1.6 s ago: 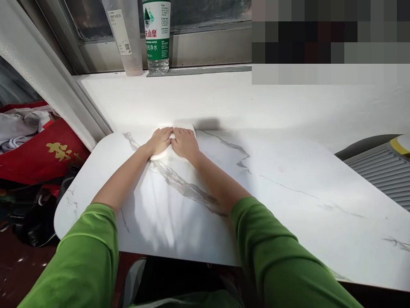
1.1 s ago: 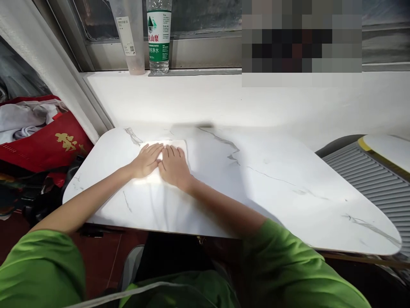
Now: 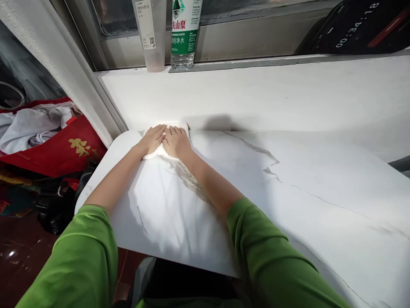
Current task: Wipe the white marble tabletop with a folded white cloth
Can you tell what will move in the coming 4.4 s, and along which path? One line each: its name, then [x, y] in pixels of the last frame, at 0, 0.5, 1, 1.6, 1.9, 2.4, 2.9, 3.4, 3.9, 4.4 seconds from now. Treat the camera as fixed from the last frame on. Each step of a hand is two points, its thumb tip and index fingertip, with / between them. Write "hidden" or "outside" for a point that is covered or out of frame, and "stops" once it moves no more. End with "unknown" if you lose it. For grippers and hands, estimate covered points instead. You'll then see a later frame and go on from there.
folded white cloth: [165, 139] [142, 178] [111, 205] [131, 153] [138, 143] [127, 167] [122, 222] [154, 149] [160, 158] [179, 222]
left hand: [164, 135]/[167, 127] [138, 173]/[145, 160] [105, 194]/[116, 179] [125, 144]/[131, 140] [133, 132]/[139, 131] [122, 157]/[128, 150] [120, 212]/[128, 191] [151, 136]/[157, 135] [158, 147]/[162, 142] [183, 211]/[183, 191]
right hand: [166, 138]/[166, 130] [139, 178]/[144, 161] [104, 204]/[111, 185] [126, 151]/[129, 144] [133, 139]/[137, 132] [123, 165]/[128, 151] [117, 221]/[124, 193] [153, 142]/[153, 138] [158, 153]/[161, 143] [179, 217]/[178, 193]

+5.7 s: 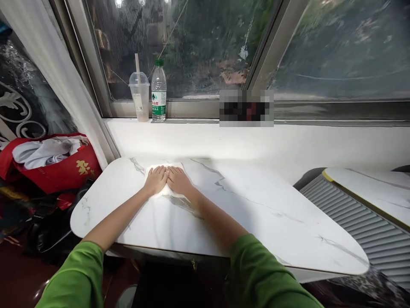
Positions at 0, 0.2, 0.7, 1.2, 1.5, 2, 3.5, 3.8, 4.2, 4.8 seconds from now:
folded white cloth: [167, 181] [172, 197] [179, 201] [180, 169] [183, 182] [200, 217] [224, 184] [217, 168] [238, 198] [281, 206]
left hand: [167, 172]/[168, 169] [174, 189]/[173, 182] [177, 192]/[179, 182] [177, 163]/[180, 159] [182, 174]/[184, 169] [200, 206]/[202, 194] [222, 175]/[223, 170] [216, 161]/[218, 159] [242, 190]/[237, 179] [285, 199]/[279, 186]
right hand: [168, 176]/[165, 170] [173, 192]/[169, 183] [180, 196]/[175, 185] [181, 165]/[179, 159] [186, 178]/[183, 170] [204, 212]/[197, 195] [226, 178]/[219, 172] [220, 164]/[215, 160] [245, 193]/[236, 181] [287, 200]/[276, 190]

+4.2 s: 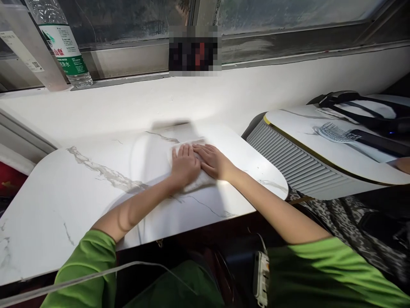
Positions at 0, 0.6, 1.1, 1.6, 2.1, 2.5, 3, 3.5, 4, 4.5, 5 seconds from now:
folded white cloth: [193, 167] [228, 163] [210, 132] [214, 167] [205, 166] [192, 137] [189, 161] [179, 185] [165, 142] [164, 184] [153, 187]
left hand: [195, 157]/[191, 147] [231, 155]/[226, 144] [210, 125]/[208, 119] [217, 161]/[213, 149] [207, 160]/[205, 148] [190, 129]/[190, 124] [188, 155]/[187, 145] [179, 177]/[178, 162] [161, 135]/[163, 129] [161, 177]/[162, 162] [149, 180]/[152, 166]
right hand: [198, 161]/[190, 149] [232, 157]/[224, 148] [212, 127]/[206, 122] [219, 164]/[212, 152] [210, 163]/[201, 153] [194, 133]/[188, 129] [191, 158]/[185, 147] [183, 180]/[174, 166] [166, 137]/[162, 133] [165, 179]/[161, 165] [153, 183]/[150, 169]

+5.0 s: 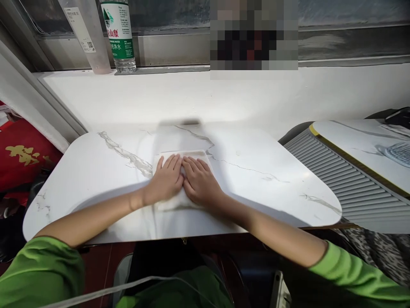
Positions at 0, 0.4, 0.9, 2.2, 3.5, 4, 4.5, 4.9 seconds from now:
folded white cloth: [182, 181] [173, 139] [171, 163] [150, 146] [126, 145] [93, 193] [82, 181] [102, 148]
left hand: [180, 173]/[183, 159] [168, 134]/[172, 127] [168, 157]/[171, 146] [145, 142]/[148, 134] [122, 138]/[127, 131] [88, 183]/[98, 169] [79, 172]/[88, 161] [98, 141]/[105, 134]
right hand: [184, 176]/[180, 162] [174, 136]/[171, 132] [173, 159]/[170, 148] [149, 144]/[147, 137] [124, 141]/[125, 135] [87, 190]/[95, 170] [78, 178]/[84, 164] [97, 143]/[102, 138]

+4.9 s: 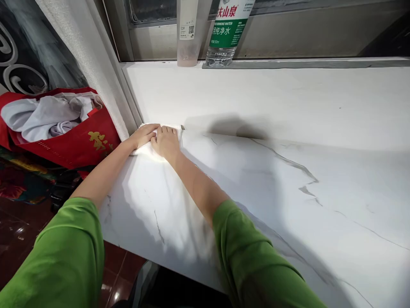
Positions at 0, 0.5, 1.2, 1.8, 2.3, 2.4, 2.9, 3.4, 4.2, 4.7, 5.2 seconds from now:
folded white cloth: [156, 141] [146, 167] [166, 171] [191, 153] [219, 250] [220, 237] [228, 150] [251, 209] [260, 157] [274, 191] [305, 251]
left hand: [155, 134]/[161, 127] [143, 162]/[149, 150] [164, 163]/[168, 152] [189, 145]/[194, 136] [219, 239]/[222, 208] [221, 225]/[221, 197] [226, 143]/[230, 134] [255, 202]/[252, 180] [261, 152]/[261, 142] [279, 186]/[274, 167] [310, 241]/[301, 208]
right hand: [155, 136]/[159, 130] [145, 166]/[149, 152] [168, 168]/[166, 153] [194, 149]/[192, 140] [222, 251]/[215, 213] [225, 236]/[217, 202] [231, 147]/[225, 139] [261, 209]/[248, 185] [267, 157]/[253, 146] [285, 190]/[268, 171] [325, 255]/[296, 218]

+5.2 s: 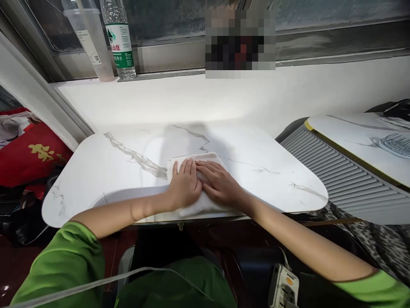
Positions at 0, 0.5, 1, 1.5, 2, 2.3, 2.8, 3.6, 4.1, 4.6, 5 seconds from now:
folded white cloth: [197, 184] [193, 138] [217, 168] [252, 171] [236, 132] [234, 134] [236, 179] [218, 145] [215, 137] [211, 172] [201, 175]
left hand: [197, 177]/[195, 162] [191, 132]/[191, 126] [221, 163]/[216, 149] [260, 163]/[251, 151] [240, 125]/[237, 120] [237, 128]/[234, 122] [240, 172]/[236, 157] [220, 137]/[218, 130] [215, 130]/[214, 124] [210, 164]/[210, 151] [199, 166]/[200, 154]
right hand: [200, 180]/[188, 167] [195, 134]/[189, 129] [223, 164]/[214, 153] [262, 165]/[251, 154] [242, 128]/[233, 123] [240, 131]/[233, 124] [242, 175]/[233, 160] [224, 140]/[215, 134] [218, 132]/[212, 127] [214, 166]/[208, 154] [204, 168]/[197, 157]

